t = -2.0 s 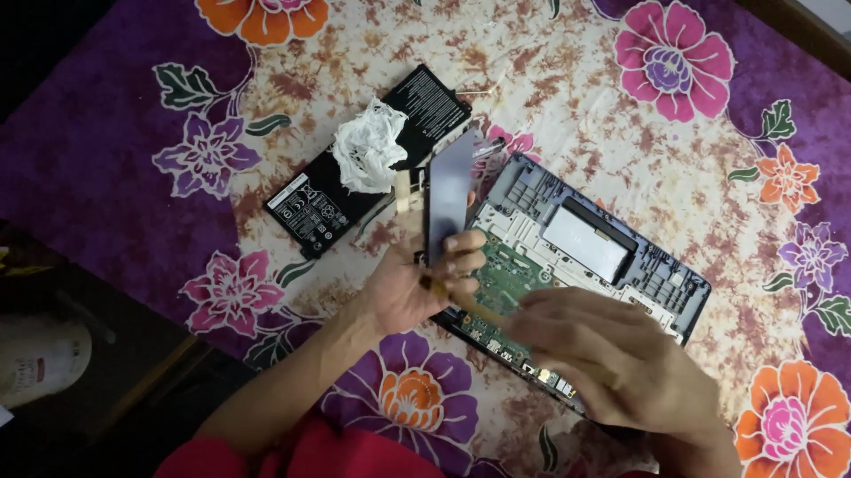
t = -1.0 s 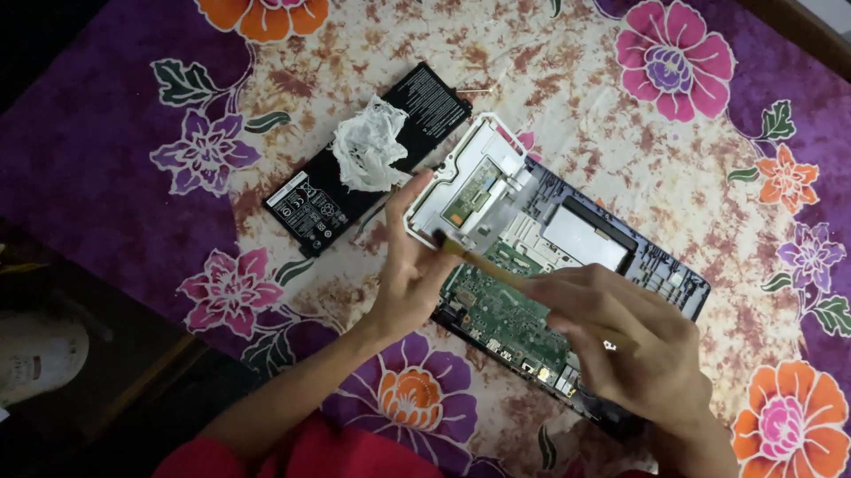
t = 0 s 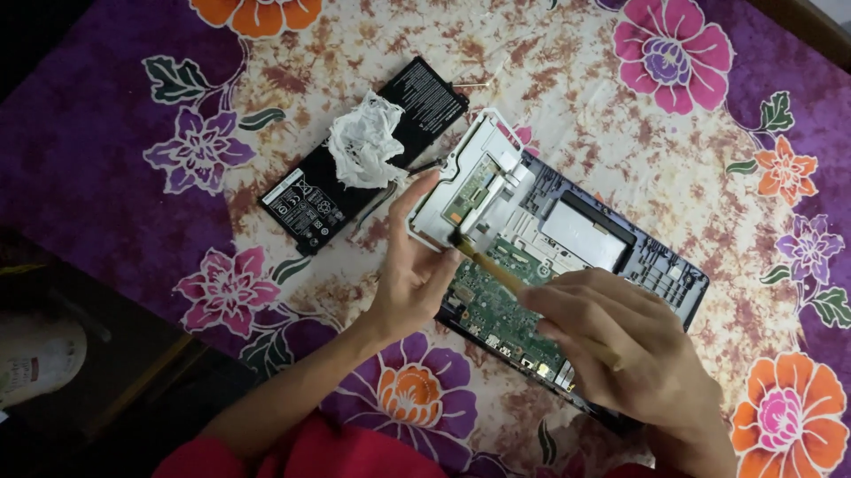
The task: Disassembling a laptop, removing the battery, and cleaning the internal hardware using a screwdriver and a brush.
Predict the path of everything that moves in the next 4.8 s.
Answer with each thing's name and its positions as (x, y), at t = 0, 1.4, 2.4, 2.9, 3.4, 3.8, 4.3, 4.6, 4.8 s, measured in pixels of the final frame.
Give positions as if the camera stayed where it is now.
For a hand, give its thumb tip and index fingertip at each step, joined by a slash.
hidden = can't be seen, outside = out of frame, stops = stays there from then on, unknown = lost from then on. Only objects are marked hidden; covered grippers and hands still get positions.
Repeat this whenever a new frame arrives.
silver laptop touchpad module: (471, 186) (475, 189) (484, 195) (491, 200) (385, 146) (320, 154) (314, 176) (348, 207) (376, 209)
small wooden-handled brush: (513, 284) (573, 223) (539, 249) (581, 245) (587, 158) (414, 233) (382, 218) (634, 224) (611, 229)
left hand: (459, 250)/(430, 182) (456, 253)/(429, 186) (463, 257)/(439, 186) (471, 261)/(453, 193) (382, 217)/(329, 132) (315, 226)/(253, 148) (304, 243)/(246, 172) (312, 251)/(287, 189) (336, 250)/(312, 188)
right hand: (546, 331)/(536, 299) (626, 242)/(603, 238) (567, 294)/(557, 272) (597, 259)/(585, 259) (656, 229)/(619, 243) (386, 273)/(390, 265) (368, 261)/(377, 281) (663, 216)/(648, 220) (652, 233)/(623, 242)

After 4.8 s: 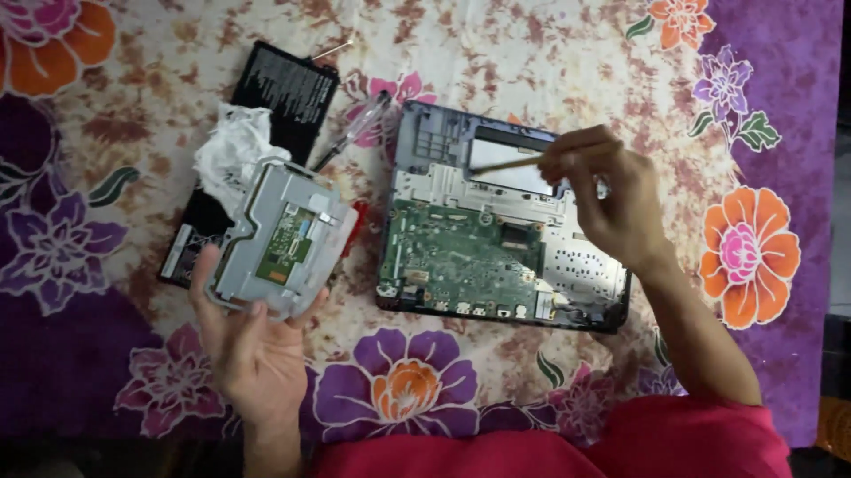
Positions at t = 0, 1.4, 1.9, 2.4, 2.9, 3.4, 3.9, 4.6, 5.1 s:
silver laptop touchpad module: (285, 240) (335, 254) (361, 256) (356, 255) (348, 257) stops
small wooden-handled brush: (532, 161) (524, 186) (582, 196) (591, 181) (584, 160) (560, 150) (569, 149) (591, 160) (565, 185)
left hand: (259, 306)/(203, 250) (318, 317)/(268, 250) (342, 312)/(298, 252) (340, 309)/(297, 252) (335, 311)/(289, 255) stops
right hand: (572, 150)/(548, 168) (521, 214)/(528, 209) (587, 221)/(574, 221) (601, 192)/(597, 194) (592, 131)/(592, 159) (569, 132)/(560, 147) (575, 135)/(572, 147) (605, 141)/(599, 158) (563, 183)/(558, 184)

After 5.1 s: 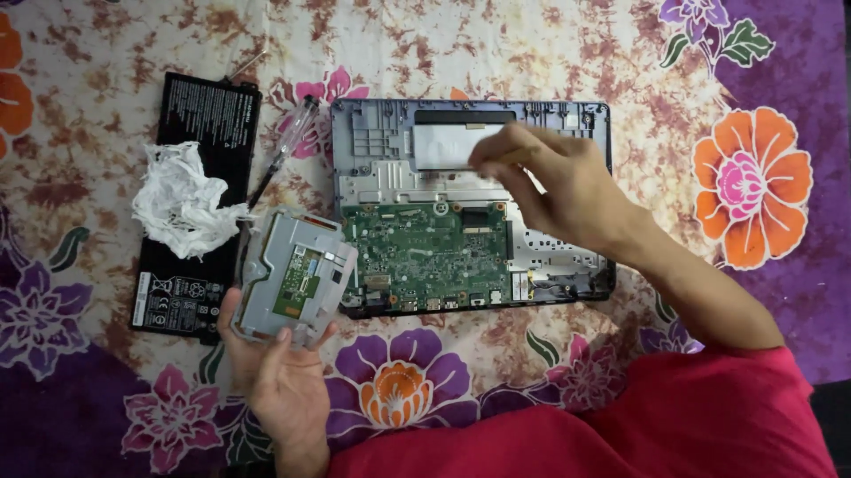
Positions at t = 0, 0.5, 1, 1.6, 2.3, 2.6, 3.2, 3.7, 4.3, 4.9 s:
small wooden-handled brush: (495, 162) (455, 131) (442, 136) (437, 112) (420, 105) (397, 111) (383, 90) (469, 77) (487, 88) (539, 75)
right hand: (491, 161)/(488, 162) (480, 131)/(469, 136) (455, 123)/(452, 135) (446, 113)/(449, 116) (439, 116)/(427, 123) (412, 106)/(400, 106) (401, 89)/(393, 91) (474, 68)/(472, 75) (497, 62)/(493, 80) (553, 54)/(546, 68)

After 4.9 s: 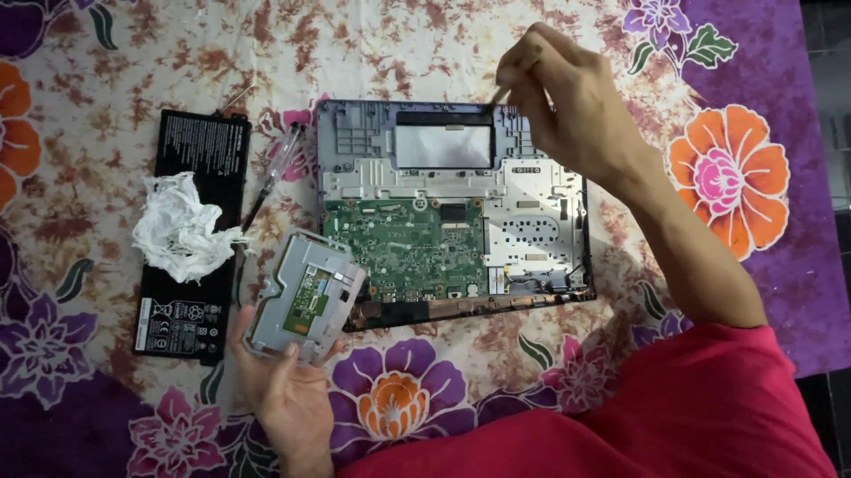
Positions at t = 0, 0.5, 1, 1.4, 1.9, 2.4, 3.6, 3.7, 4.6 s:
small wooden-handled brush: (505, 89) (524, 114) (551, 77) (569, 86) (589, 90) (595, 113) (650, 78) (649, 78) (569, 48)
right hand: (516, 69)/(511, 82) (534, 67)/(534, 93) (571, 41)/(564, 60) (587, 44)/(580, 69) (624, 54)/(606, 77) (616, 80)/(607, 100) (641, 71)/(631, 89) (646, 66)/(633, 83) (589, 47)/(569, 69)

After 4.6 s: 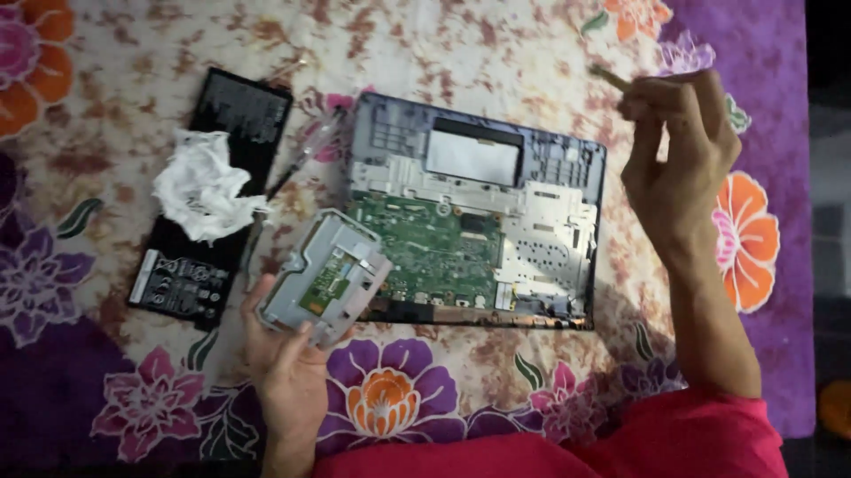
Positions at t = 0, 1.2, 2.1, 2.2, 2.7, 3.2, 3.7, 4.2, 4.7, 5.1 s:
silver laptop touchpad module: (326, 279) (314, 290) (311, 289) (309, 289) (312, 286) stops
small wooden-handled brush: (628, 88) (390, 81) (431, 83) (420, 116) (440, 114) (437, 96) (455, 80) (465, 99) (485, 109) (509, 119)
left hand: (311, 323)/(268, 276) (297, 334)/(270, 284) (292, 331)/(268, 283) (290, 331)/(266, 283) (293, 331)/(266, 283) stops
right hand: (647, 91)/(623, 107) (406, 79)/(393, 91) (440, 81)/(428, 92) (435, 87)/(427, 102) (448, 96)/(440, 114) (449, 92)/(441, 103) (469, 75)/(464, 92) (476, 81)/(474, 92) (482, 94)/(479, 108) (508, 98)/(510, 117)

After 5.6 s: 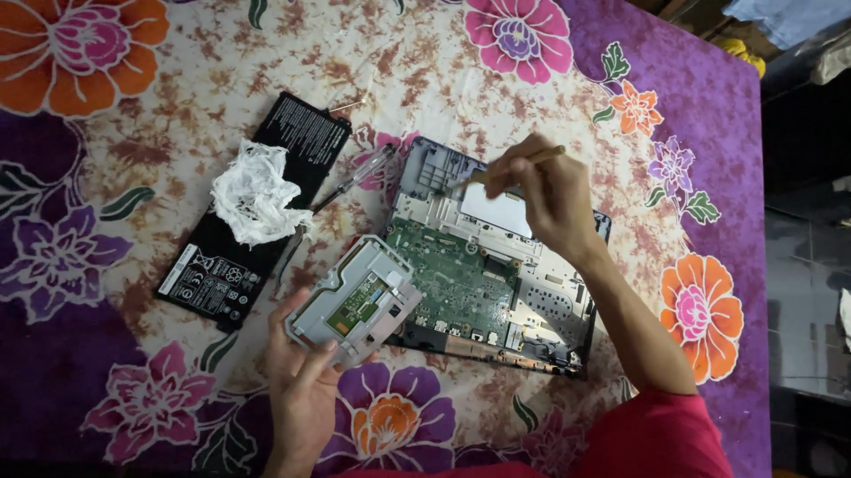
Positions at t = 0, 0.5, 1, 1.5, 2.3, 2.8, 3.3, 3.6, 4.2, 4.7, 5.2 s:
small wooden-handled brush: (497, 173) (489, 178) (444, 195) (451, 197) (468, 206) (464, 206) (468, 200) (482, 188) (518, 188) (539, 206) (552, 220)
right hand: (517, 154)/(499, 169) (494, 171)/(479, 180) (452, 193)/(441, 197) (457, 190)/(440, 196) (467, 200)/(465, 207) (465, 204)/(460, 212) (468, 200)/(464, 206) (490, 179)/(481, 193) (508, 199)/(519, 217) (533, 215)/(541, 230) (557, 228)/(558, 241)

